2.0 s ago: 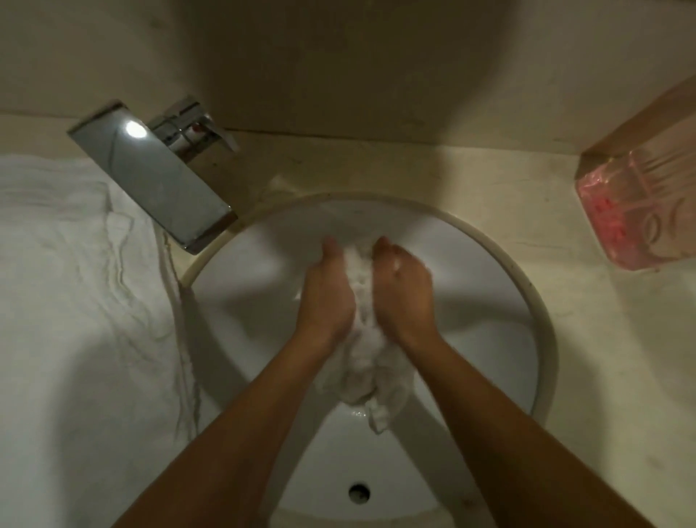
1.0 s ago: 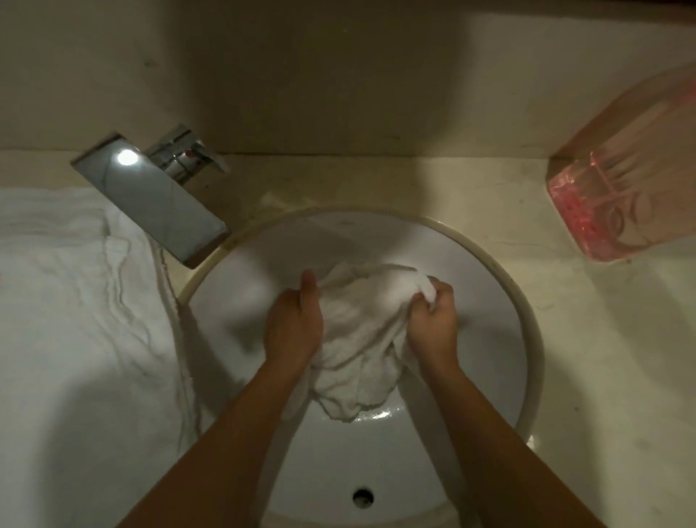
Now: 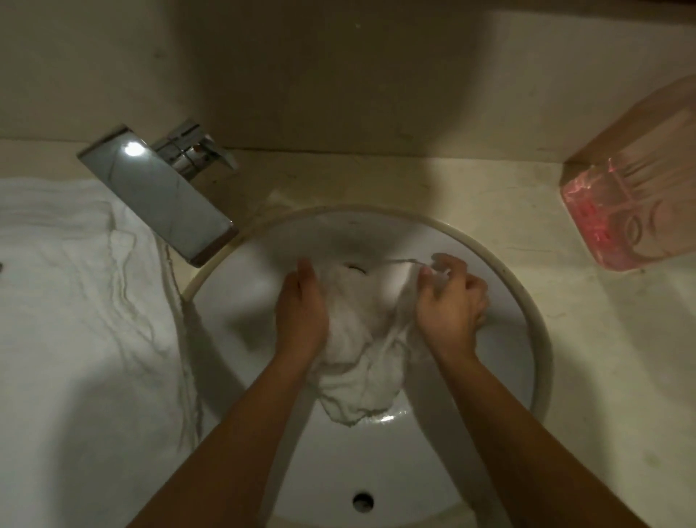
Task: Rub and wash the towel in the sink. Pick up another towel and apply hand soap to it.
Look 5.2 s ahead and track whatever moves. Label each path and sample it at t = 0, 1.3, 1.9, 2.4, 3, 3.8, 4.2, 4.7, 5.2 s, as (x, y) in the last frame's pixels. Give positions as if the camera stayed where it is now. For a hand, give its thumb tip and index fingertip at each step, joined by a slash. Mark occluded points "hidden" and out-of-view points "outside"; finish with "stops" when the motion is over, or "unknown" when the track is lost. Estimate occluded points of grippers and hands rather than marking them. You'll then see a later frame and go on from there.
white hand towel: (364, 337) (363, 342) (375, 348) (365, 318) (398, 294) outside (607, 368) (598, 357) (598, 357)
left hand: (301, 258)/(309, 267) (328, 253)/(301, 270) (347, 260)/(373, 285) (317, 241)/(361, 266) outside/(519, 190) unknown
right hand: (421, 272)/(429, 267) (390, 264)/(378, 277) (398, 264)/(381, 278) (399, 262)/(372, 272) (624, 94)/(421, 162) unknown

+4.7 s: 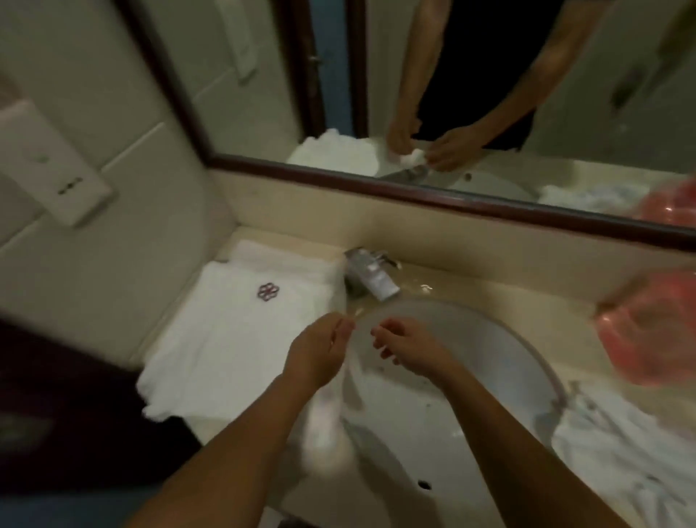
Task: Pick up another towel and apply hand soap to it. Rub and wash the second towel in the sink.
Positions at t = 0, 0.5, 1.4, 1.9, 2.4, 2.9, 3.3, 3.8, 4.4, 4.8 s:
white hand towel with red flower emblem: (250, 343) (250, 343) (272, 357) (363, 288) (573, 345) (670, 348) (683, 342) (685, 340) (580, 303) (456, 340)
left hand: (346, 319)/(349, 330) (255, 363)/(258, 368) (245, 336)/(247, 350) (362, 157)/(350, 204) (506, 231)/(562, 281) (627, 222)/(626, 278) (630, 225)/(655, 287) (639, 225)/(686, 294) (516, 207)/(556, 248) (445, 293)/(467, 309)
right hand: (374, 328)/(374, 338) (274, 391)/(287, 388) (276, 324)/(276, 328) (393, 202)/(387, 214) (675, 234)/(648, 242) outside outside outside (692, 264)/(670, 262) (471, 319)/(462, 318)

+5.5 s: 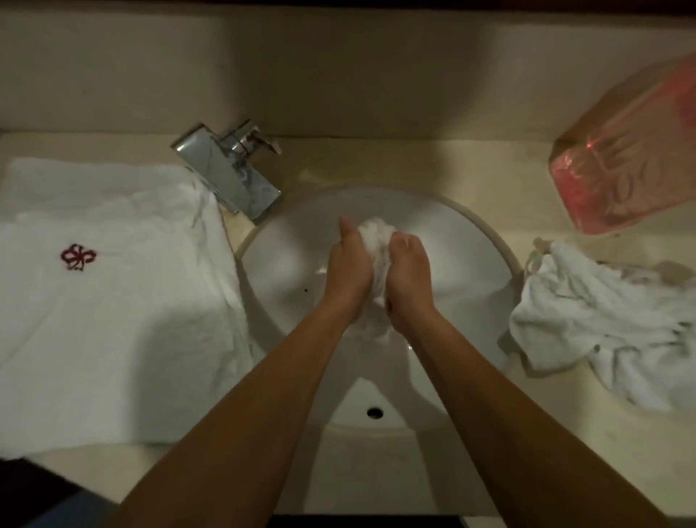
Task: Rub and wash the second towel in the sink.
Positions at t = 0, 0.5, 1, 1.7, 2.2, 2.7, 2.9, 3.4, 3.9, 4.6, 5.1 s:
white hand towel with red flower emblem: (377, 278) (406, 287) (390, 291) (378, 310) (375, 311) (381, 303) (382, 319) (378, 326) (385, 325) (372, 323) (381, 332)
left hand: (342, 215)/(385, 241) (371, 286)/(333, 274) (338, 233)/(338, 264) (367, 241)/(388, 251) (348, 249)/(370, 267) (363, 267)/(347, 287) (367, 253)/(354, 281) (367, 253)/(374, 278) (367, 263)/(389, 288) (313, 257)/(321, 277) (367, 268)/(377, 285)
right hand: (397, 240)/(382, 242) (426, 263)/(436, 263) (451, 234)/(447, 233) (388, 251)/(374, 259) (385, 275)/(376, 291) (413, 264)/(409, 273) (396, 287)/(394, 298) (397, 267)/(385, 276) (400, 266)/(389, 280) (397, 306)/(401, 291) (395, 268)/(381, 285)

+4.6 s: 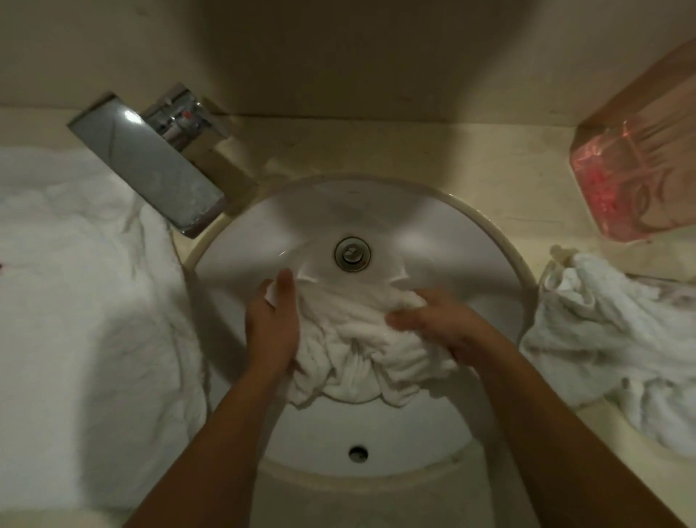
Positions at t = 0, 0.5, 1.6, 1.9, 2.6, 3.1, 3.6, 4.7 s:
white hand towel with red flower emblem: (357, 343) (367, 355) (362, 341) (357, 330) (356, 324) (372, 325) (376, 346) (370, 330)
left hand: (285, 266)/(297, 288) (352, 278)/(363, 298) (321, 249)/(323, 256) (318, 266)/(312, 291) (285, 233)/(312, 232) (288, 244)/(301, 268) (353, 249)/(373, 278) (320, 232)/(324, 265)
right hand: (386, 322)/(392, 302) (385, 279)/(368, 296) (405, 263)/(394, 282) (393, 292)/(391, 284) (373, 259)/(345, 277) (436, 267)/(432, 273) (398, 259)/(379, 266) (402, 308)/(423, 274)

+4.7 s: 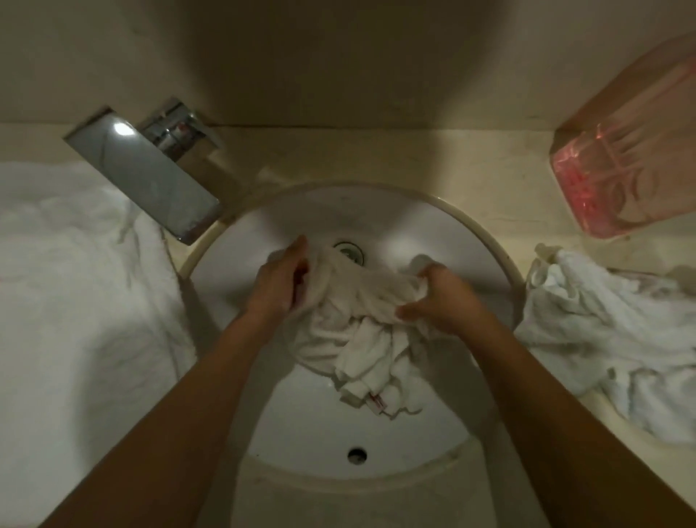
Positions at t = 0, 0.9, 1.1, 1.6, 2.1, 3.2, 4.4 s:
white hand towel with red flower emblem: (364, 332) (367, 341) (354, 335) (371, 344) (374, 330) (372, 328) (355, 319)
left hand: (312, 238)/(317, 270) (342, 259)/(355, 268) (326, 251)/(339, 263) (351, 262)/(371, 280) (339, 288)/(310, 267) (351, 246)/(367, 271) (317, 259)/(305, 309)
right hand: (395, 310)/(414, 276) (375, 265)/(368, 266) (365, 270)/(353, 272) (383, 258)/(369, 260) (410, 300)/(426, 287) (388, 273)/(374, 281) (392, 291)/(415, 295)

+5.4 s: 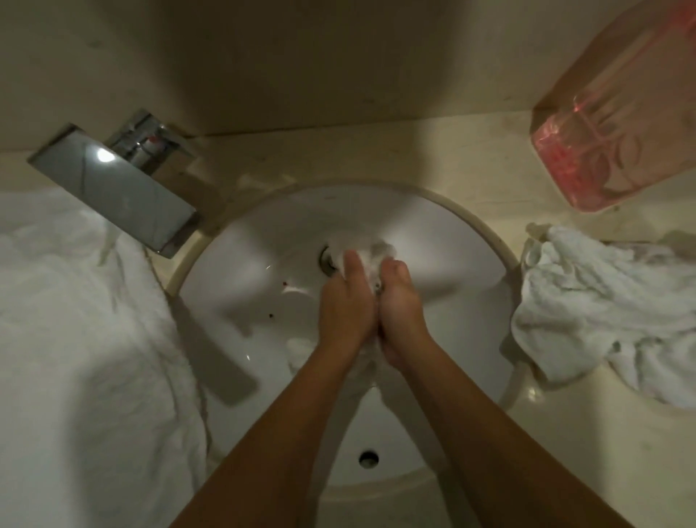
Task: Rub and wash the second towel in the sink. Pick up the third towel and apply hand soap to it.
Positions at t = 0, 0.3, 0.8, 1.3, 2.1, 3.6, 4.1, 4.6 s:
white hand towel with red flower emblem: (372, 305) (375, 319) (356, 327) (360, 319) (376, 301) outside hidden hidden
left hand: (345, 252)/(366, 270) (348, 242)/(373, 272) (322, 234)/(354, 255) (315, 229)/(320, 255) (354, 219)/(375, 253) (359, 264)/(381, 291) outside/(1, 414) outside/(11, 449)
right hand: (388, 261)/(369, 268) (393, 254)/(374, 262) (372, 265)/(353, 277) (398, 256)/(392, 274) (385, 256)/(376, 243) (395, 274)/(386, 259) (49, 380)/(74, 337) outside/(88, 504)

